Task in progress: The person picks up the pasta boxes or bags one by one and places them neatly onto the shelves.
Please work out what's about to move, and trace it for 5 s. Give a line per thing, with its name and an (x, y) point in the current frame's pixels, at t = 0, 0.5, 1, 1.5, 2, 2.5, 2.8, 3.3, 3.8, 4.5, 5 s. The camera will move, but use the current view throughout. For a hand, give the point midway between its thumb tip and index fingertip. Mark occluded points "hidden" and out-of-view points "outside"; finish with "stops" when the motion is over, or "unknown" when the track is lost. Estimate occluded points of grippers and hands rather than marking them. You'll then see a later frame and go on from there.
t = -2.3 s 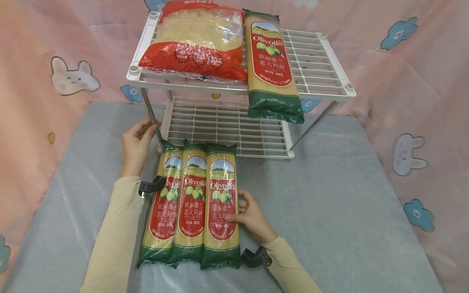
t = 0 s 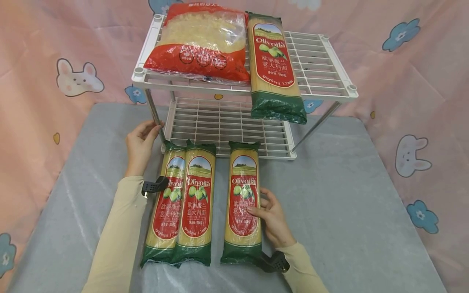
green and yellow spaghetti pack: (243, 202) (260, 204) (275, 206) (301, 202) (319, 198) (352, 186) (368, 169) (384, 149) (380, 129) (360, 97) (340, 72)
right hand: (258, 199) (274, 203) (290, 206) (313, 204) (332, 202) (364, 193) (381, 179) (398, 158) (395, 138) (377, 106) (357, 74)

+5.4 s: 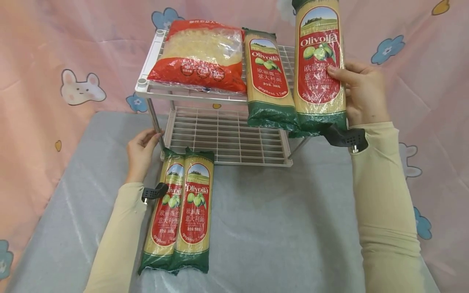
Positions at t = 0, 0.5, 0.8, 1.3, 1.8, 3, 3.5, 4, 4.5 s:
green and yellow spaghetti pack: (319, 65) (309, 71) stops
right hand: (333, 64) (324, 67) (320, 73) (327, 75) (351, 82) (327, 155) (289, 174) (268, 187) (241, 199)

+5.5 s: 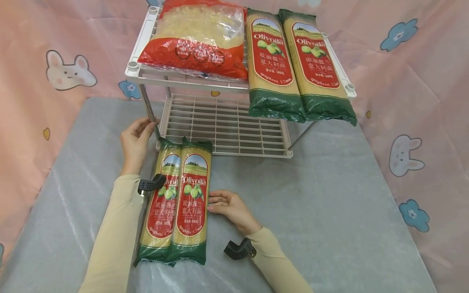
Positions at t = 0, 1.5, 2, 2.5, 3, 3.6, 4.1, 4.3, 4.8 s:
green and yellow spaghetti pack: (192, 200) (195, 203) (196, 203) (199, 201) (207, 192) (215, 175) (213, 155) (211, 148) (205, 132)
right hand: (216, 200) (208, 209) (207, 210) (210, 207) (218, 198) (226, 181) (224, 161) (221, 155) (217, 137)

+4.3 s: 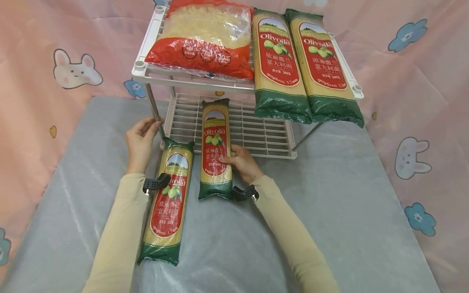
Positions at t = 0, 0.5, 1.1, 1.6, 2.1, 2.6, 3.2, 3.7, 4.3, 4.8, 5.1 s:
green and yellow spaghetti pack: (215, 148) (210, 132) stops
right hand: (225, 155) (221, 137) (218, 136) (222, 138) (229, 139) (232, 148) (230, 164) (212, 189) (193, 204) (188, 206) (186, 205)

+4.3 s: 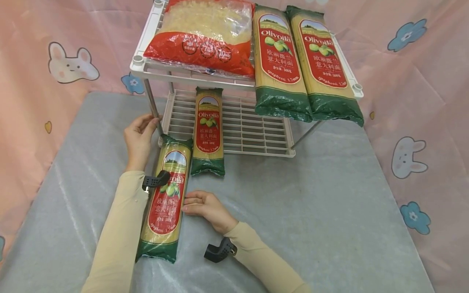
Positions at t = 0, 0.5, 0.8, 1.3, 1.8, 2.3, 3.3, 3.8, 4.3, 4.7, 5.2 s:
green and yellow spaghetti pack: (166, 198) (166, 197) (166, 197) (167, 201) (169, 205) (175, 206) (215, 182) (225, 172) (225, 171) (232, 165) (244, 151)
right hand: (191, 202) (186, 204) (184, 203) (181, 206) (182, 208) (188, 208) (228, 185) (238, 172) (234, 174) (242, 167) (253, 153)

